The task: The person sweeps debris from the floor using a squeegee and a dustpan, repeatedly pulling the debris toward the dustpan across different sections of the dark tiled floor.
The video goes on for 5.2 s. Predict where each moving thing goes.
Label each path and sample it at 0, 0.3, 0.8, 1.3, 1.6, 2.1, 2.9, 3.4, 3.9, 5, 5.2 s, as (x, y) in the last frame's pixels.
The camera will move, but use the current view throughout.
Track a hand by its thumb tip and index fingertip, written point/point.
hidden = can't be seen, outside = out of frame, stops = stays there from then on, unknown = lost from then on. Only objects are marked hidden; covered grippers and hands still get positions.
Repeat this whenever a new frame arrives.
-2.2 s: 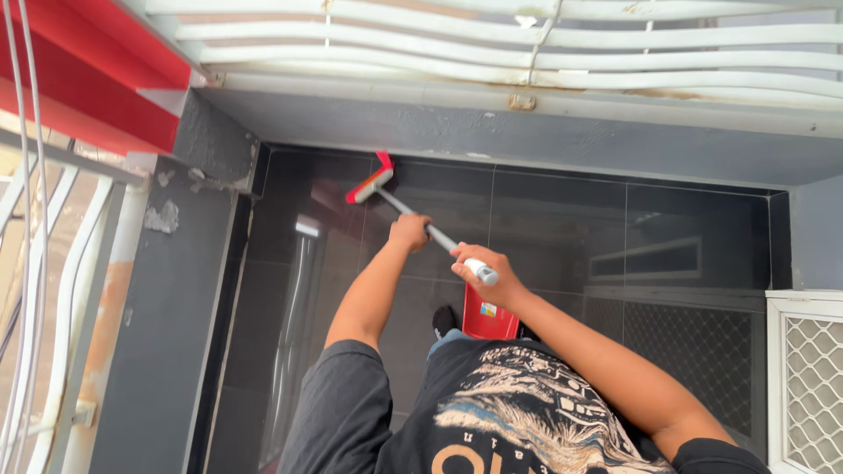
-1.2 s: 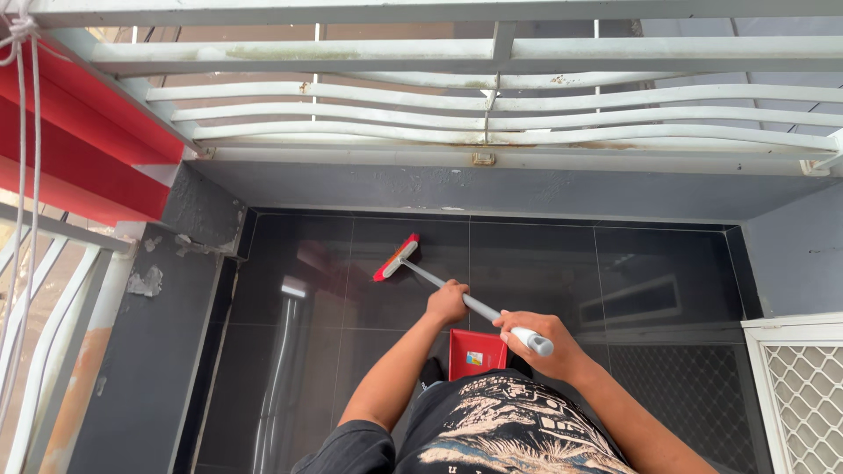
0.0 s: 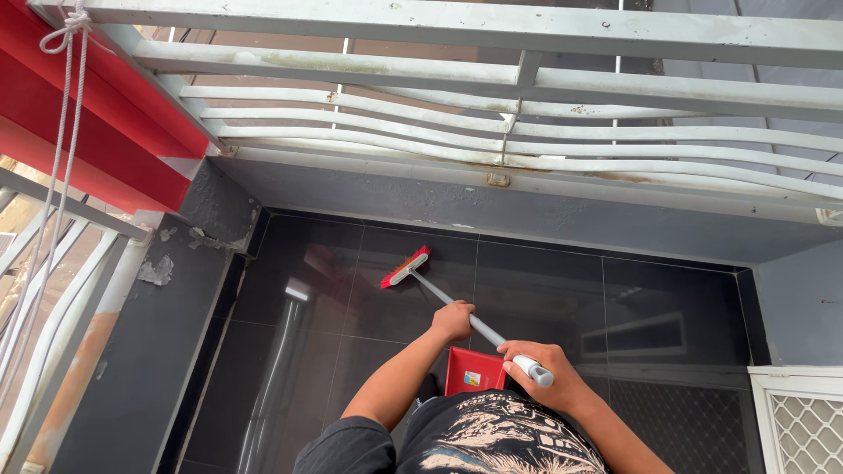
red broom with gray handle: (450, 304) (430, 287) (460, 310) (450, 282) (458, 295) (471, 297) (481, 304) (472, 291) (486, 311) (493, 319) (470, 316)
left hand: (472, 329)/(471, 320) (451, 302)/(450, 297) (486, 335)/(483, 325) (466, 309)/(469, 299) (476, 318)/(477, 310) (492, 323)/(495, 317) (503, 331)/(506, 323) (488, 315)/(490, 308) (503, 336)/(506, 329) (519, 343)/(513, 340) (498, 332)/(489, 332)
right hand: (507, 366)/(508, 364) (476, 353)/(478, 343) (522, 366)/(516, 363) (494, 343)/(494, 338) (511, 352)/(506, 348) (540, 357)/(536, 350) (548, 361)/(541, 354) (518, 352)/(513, 342) (544, 374)/(536, 364) (550, 387)/(547, 378) (532, 385)/(527, 371)

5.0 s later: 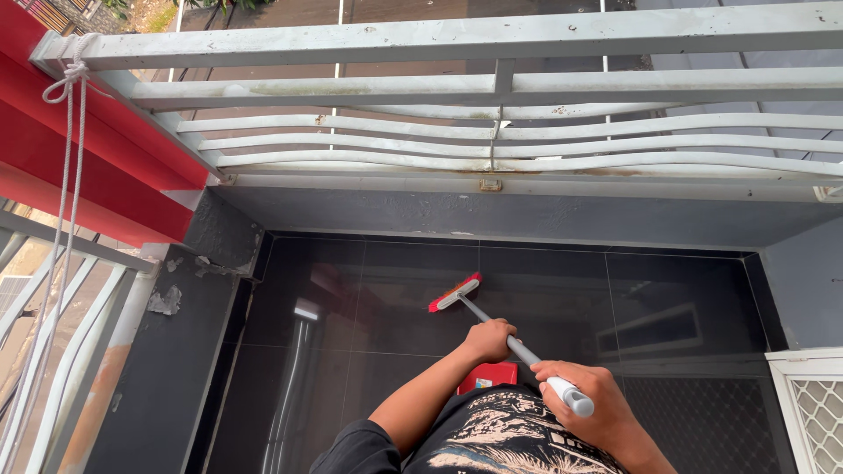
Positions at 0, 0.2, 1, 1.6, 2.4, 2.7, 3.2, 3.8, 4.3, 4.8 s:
red broom with gray handle: (487, 321) (463, 319) (437, 330) (426, 330) (463, 340) (442, 338) (425, 345) (473, 343) (457, 339) (503, 332)
left hand: (519, 344)/(513, 341) (496, 334)/(488, 334) (470, 342)/(468, 335) (455, 340)/(452, 339) (511, 350)/(500, 346) (487, 353)/(478, 348) (455, 355)/(450, 352) (506, 357)/(504, 355) (486, 340)/(478, 346) (537, 349)/(529, 350)
right hand: (543, 384)/(539, 374) (523, 382)/(517, 369) (510, 364)/(503, 356) (489, 374)/(501, 378) (557, 347)/(566, 360) (528, 366)/(531, 369) (490, 368)/(501, 375) (562, 376)/(567, 386) (528, 353)/(536, 365) (565, 369)/(570, 383)

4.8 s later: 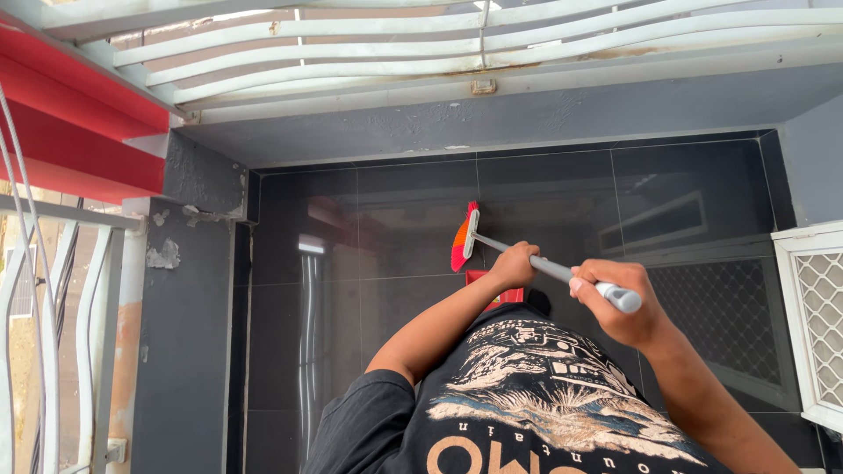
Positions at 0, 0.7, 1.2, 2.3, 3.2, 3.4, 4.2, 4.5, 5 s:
red broom with gray handle: (508, 250) (576, 243) (606, 218) (555, 181) (550, 220) (569, 217) (565, 251) (584, 273) (565, 264)
left hand: (543, 261)/(536, 263) (610, 260)/(597, 254) (596, 269)/(580, 256) (553, 210)/(548, 209) (549, 237)/(540, 239) (548, 245)/(542, 249) (551, 275)/(540, 276) (561, 288)/(552, 290) (561, 296)/(552, 295)
right hand: (577, 284)/(582, 298) (555, 254)/(568, 226) (584, 233)/(584, 223) (523, 200)/(533, 204) (522, 224)/(533, 233) (541, 218)/(551, 230) (540, 249)/(550, 257) (563, 267)/(570, 275) (539, 261)/(552, 270)

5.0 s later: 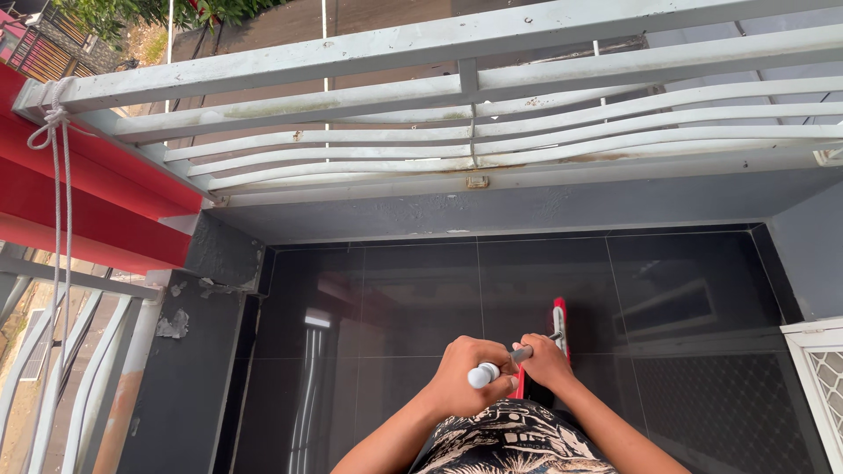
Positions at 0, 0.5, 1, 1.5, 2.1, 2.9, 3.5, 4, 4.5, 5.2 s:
red broom with gray handle: (529, 350) (544, 368) (517, 353) (534, 370) (527, 356) (520, 334) (529, 332) (564, 324) (525, 328) (573, 295)
left hand: (507, 383)/(500, 381) (503, 388)/(497, 387) (483, 387)/(474, 387) (504, 405)/(495, 404) (491, 396)/(481, 397) (500, 371)/(496, 366) (505, 371)/(494, 370) (528, 365)/(514, 370) (524, 359)/(515, 358) (563, 333)/(554, 334)
right hand: (515, 345)/(529, 355) (531, 362)/(538, 369) (503, 349)/(514, 355) (523, 364)/(531, 370) (514, 352)/(523, 356) (506, 331)/(517, 336) (511, 332)/(521, 336) (548, 324)/(556, 327) (503, 328)/(513, 332) (550, 295)/(557, 294)

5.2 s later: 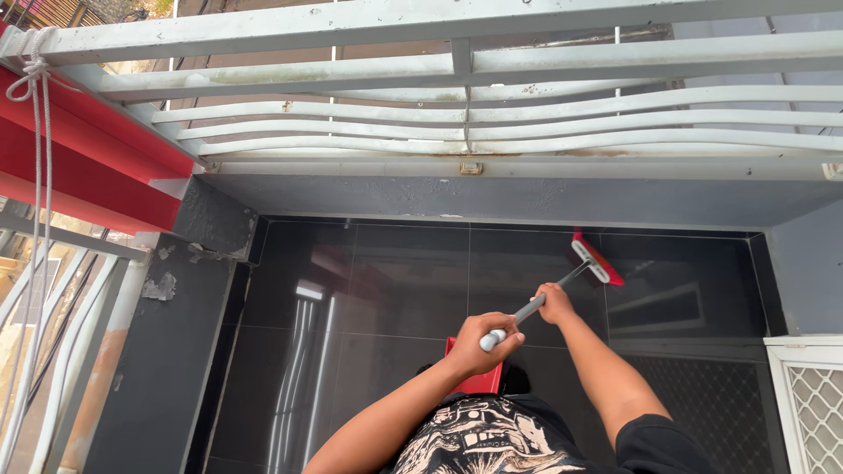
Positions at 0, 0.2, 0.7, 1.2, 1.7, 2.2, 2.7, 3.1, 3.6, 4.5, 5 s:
red broom with gray handle: (544, 298) (512, 308) (496, 305) (480, 324) (471, 319) (471, 320) (462, 315) (469, 315) (440, 336) (427, 335) (455, 334)
left hand: (521, 337)/(513, 338) (500, 345)/(490, 348) (495, 369)/(477, 369) (489, 398)/(473, 401) (488, 408)/(470, 410) (491, 392)/(489, 386) (492, 407)/(485, 406) (491, 401)/(488, 399) (490, 431)/(496, 421) (483, 407)/(468, 404) (467, 369)/(474, 320)
right hand: (525, 294)/(533, 293) (491, 306)/(501, 309) (484, 307)/(494, 306) (471, 333)/(480, 334) (466, 332)/(475, 332) (468, 326)/(478, 328) (460, 328)/(470, 326) (466, 328)/(473, 326) (442, 358)/(445, 344) (431, 362)/(432, 340) (449, 362)/(455, 352)

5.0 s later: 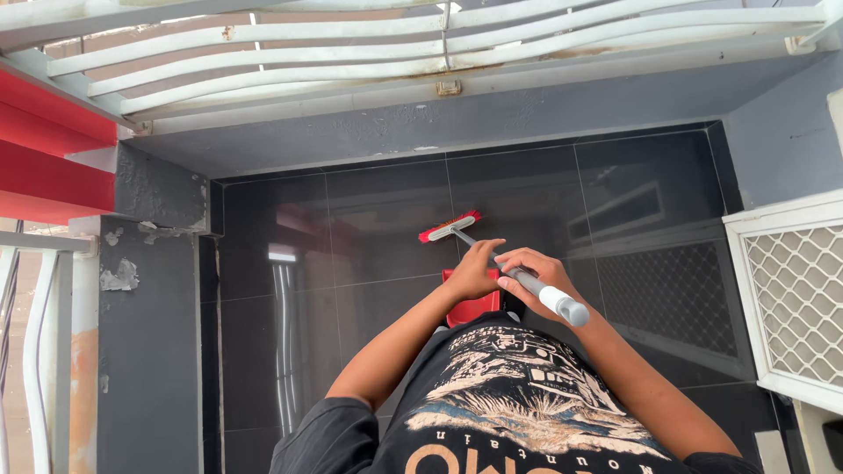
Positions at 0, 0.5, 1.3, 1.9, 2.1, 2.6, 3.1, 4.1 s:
red broom with gray handle: (493, 255) (476, 228) (482, 252) (460, 246) (483, 265) (443, 259) (465, 266) (514, 273)
left hand: (504, 288)/(503, 239) (502, 246)/(492, 246) (514, 271)/(501, 270) (490, 256)/(483, 257) (517, 278)/(504, 279) (481, 269)/(468, 270) (496, 268)/(488, 272) (531, 304)/(535, 299)
right hand: (502, 281)/(506, 271) (504, 310)/(504, 295) (526, 315)/(533, 316) (530, 309)/(546, 303) (559, 340)/(573, 329) (522, 313)/(533, 324) (522, 320)/(547, 325) (569, 339)/(577, 344)

